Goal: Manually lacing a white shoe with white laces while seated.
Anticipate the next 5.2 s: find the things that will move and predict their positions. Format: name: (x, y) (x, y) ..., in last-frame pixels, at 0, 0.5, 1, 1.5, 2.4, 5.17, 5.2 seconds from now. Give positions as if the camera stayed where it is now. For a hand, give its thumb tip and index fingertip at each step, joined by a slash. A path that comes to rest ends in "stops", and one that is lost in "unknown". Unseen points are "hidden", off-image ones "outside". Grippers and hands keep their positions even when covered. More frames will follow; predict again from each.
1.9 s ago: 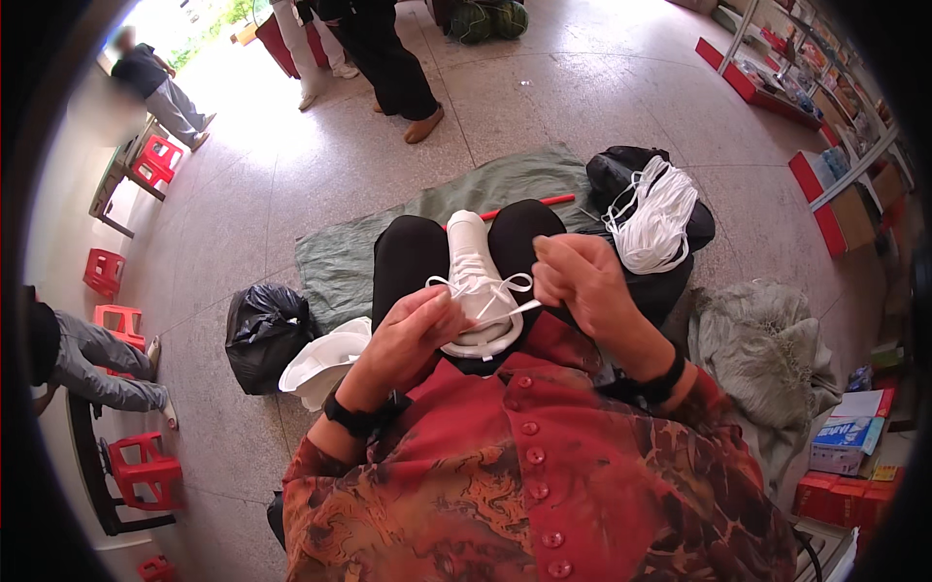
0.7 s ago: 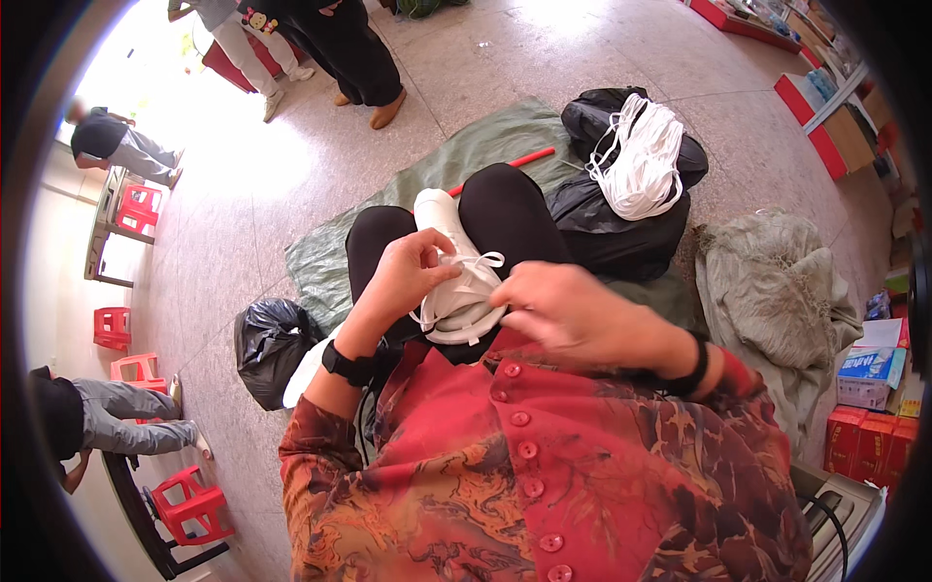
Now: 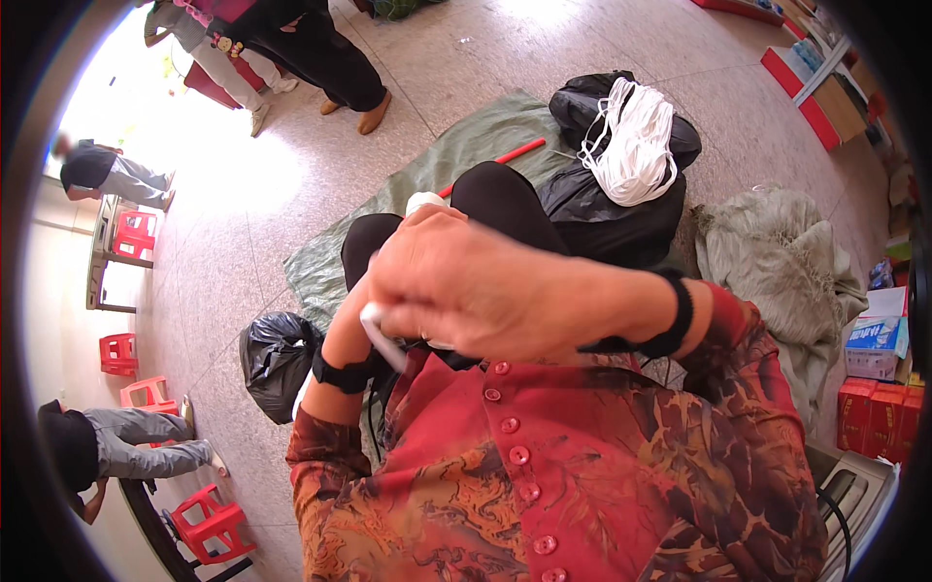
white shoe upper: (427, 207) (448, 272) stops
white shoelace: (382, 335) (472, 265) (445, 280) (438, 284) (439, 286) (483, 306) (484, 306)
left hand: (454, 268)/(464, 247) (312, 293)/(322, 327) (388, 314)/(390, 313) (409, 311)/(412, 302) (413, 317)/(415, 311) (423, 285)/(424, 277) (427, 282)/(427, 276)
right hand: (398, 317)/(412, 307) (609, 118)/(603, 100) (485, 272)/(488, 271) (476, 287)/(478, 281) (480, 283)/(485, 280) (554, 299)/(576, 321) (554, 299)/(577, 320)

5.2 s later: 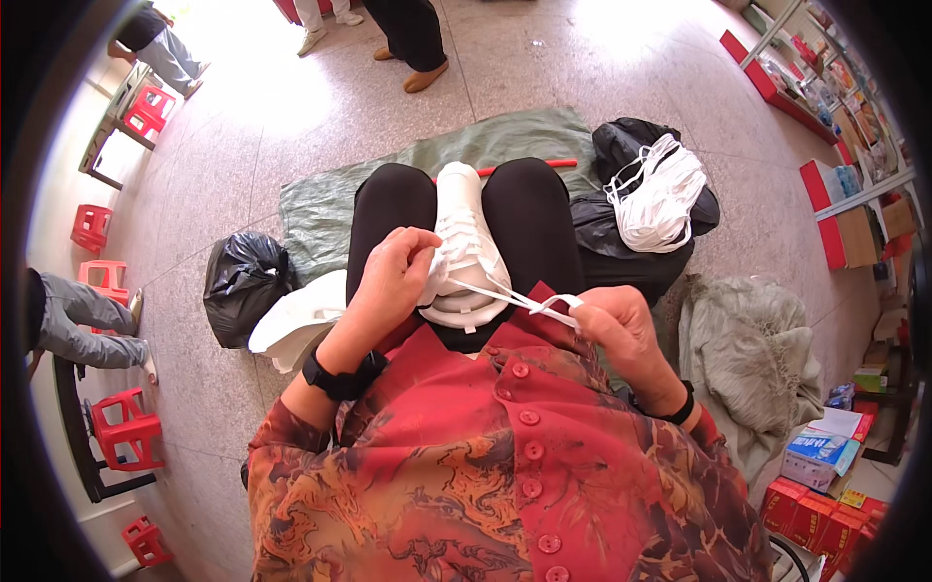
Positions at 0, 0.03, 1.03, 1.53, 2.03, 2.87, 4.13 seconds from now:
white shoe upper: (465, 247) (465, 248) (464, 253) (471, 263) (461, 248) (465, 245) (436, 251)
white shoelace: (495, 292) (496, 293) (457, 289) (468, 232) (482, 197) (479, 252) (423, 239)
left hand: (436, 252)/(439, 246) (441, 251)/(442, 245) (491, 210)/(484, 223) (454, 209)/(457, 202) (460, 277)/(452, 263) (466, 275)/(479, 269) (268, 358)/(278, 365)
right hand: (576, 307)/(586, 335) (575, 308)/(587, 335) (467, 371)/(498, 361) (441, 210)/(452, 244) (521, 139)/(538, 169) (510, 213)/(506, 243) (450, 298)/(438, 298)

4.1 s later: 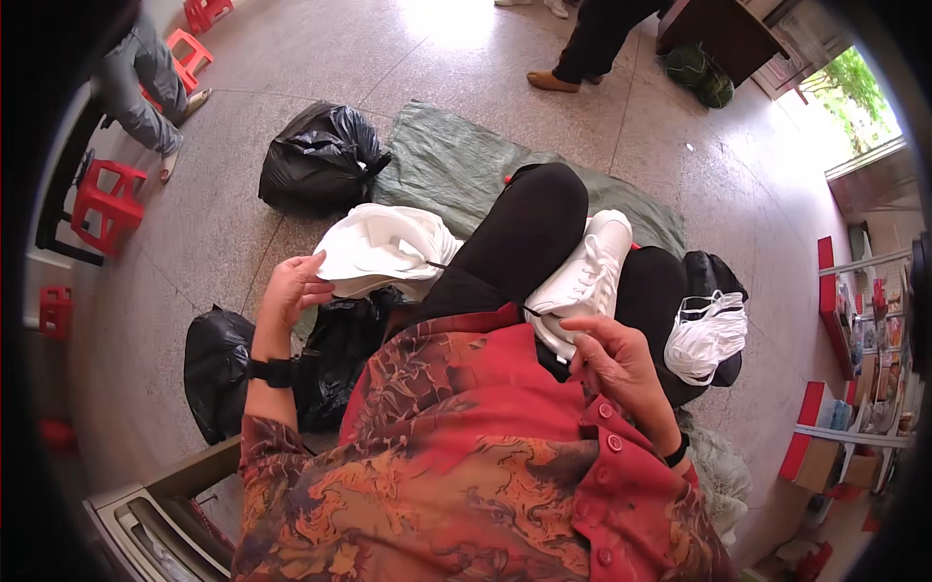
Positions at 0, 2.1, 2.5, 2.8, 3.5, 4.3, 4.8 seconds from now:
white shoe upper: (379, 247) (612, 279) (596, 279) (586, 286) stops
white shoelace: hidden hidden hidden hidden hidden (696, 392) (596, 274)
left hand: (322, 250)/(321, 262) (555, 294)/(541, 263) (576, 284)/(567, 246) (548, 308)/(554, 252) (509, 241)/(517, 230) (660, 345)/(625, 346) (518, 149)/(520, 162)
right hand: (581, 334)/(564, 325) (617, 313)/(619, 294) (592, 286)/(611, 268) (579, 298)/(605, 275) (647, 323)/(663, 321) (620, 365)/(613, 354) (673, 353)/(667, 357)

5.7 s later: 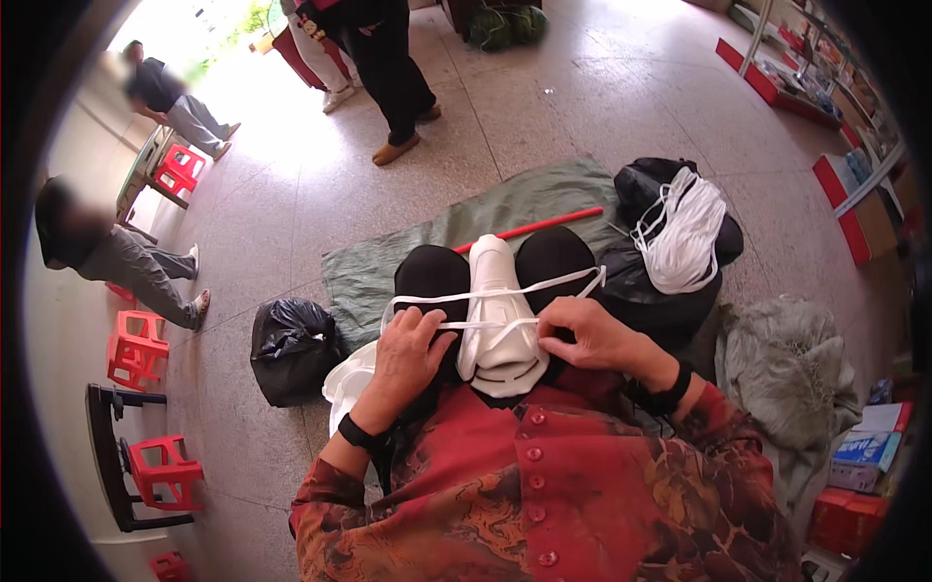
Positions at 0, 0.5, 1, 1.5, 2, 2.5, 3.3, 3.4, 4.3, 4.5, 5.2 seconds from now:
white shoelace: (495, 294) (511, 299) (502, 289) (498, 289) (495, 280) (510, 291) (454, 293) (457, 290) (454, 289) (453, 289) (461, 283)
left hand: (452, 339)/(446, 319) (470, 333)/(470, 318) (470, 310)/(468, 309) (473, 307)/(470, 305) (468, 293)/(467, 295) (490, 308)/(488, 304) (501, 299)/(493, 296) (501, 295)/(495, 295) (506, 294)/(506, 292) (504, 293)/(502, 291) (535, 298)/(497, 272)
right hand: (547, 343)/(549, 335) (547, 322)/(544, 320) (534, 295)/(534, 294) (529, 294)/(530, 292) (526, 287)/(534, 287) (536, 298)/(540, 298) (504, 299)/(507, 294) (500, 299)/(504, 294) (511, 301)/(516, 294) (511, 297)/(515, 289) (533, 281)/(537, 284)

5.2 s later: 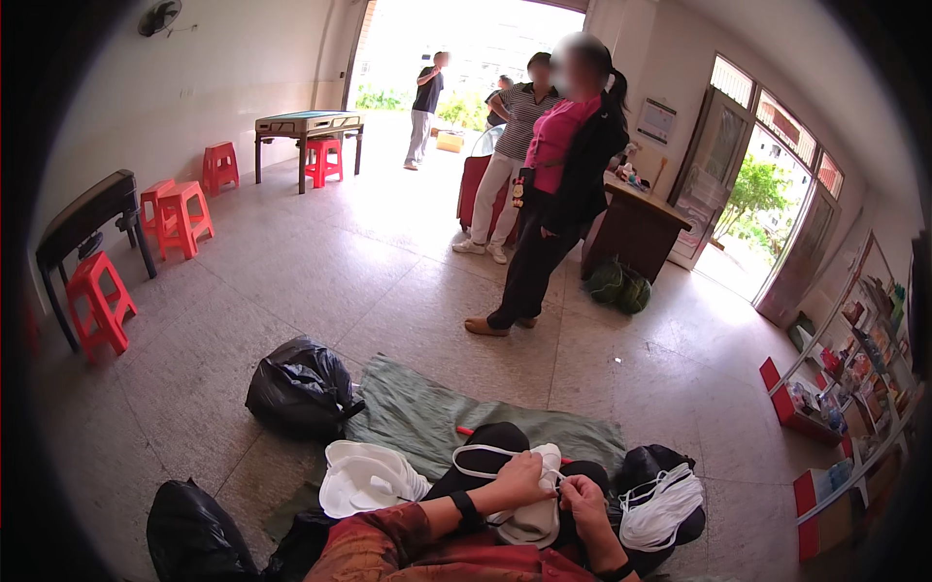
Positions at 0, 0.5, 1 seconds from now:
right hand: (562, 483)/(561, 486) (549, 496)/(556, 489) (553, 500)/(557, 498)

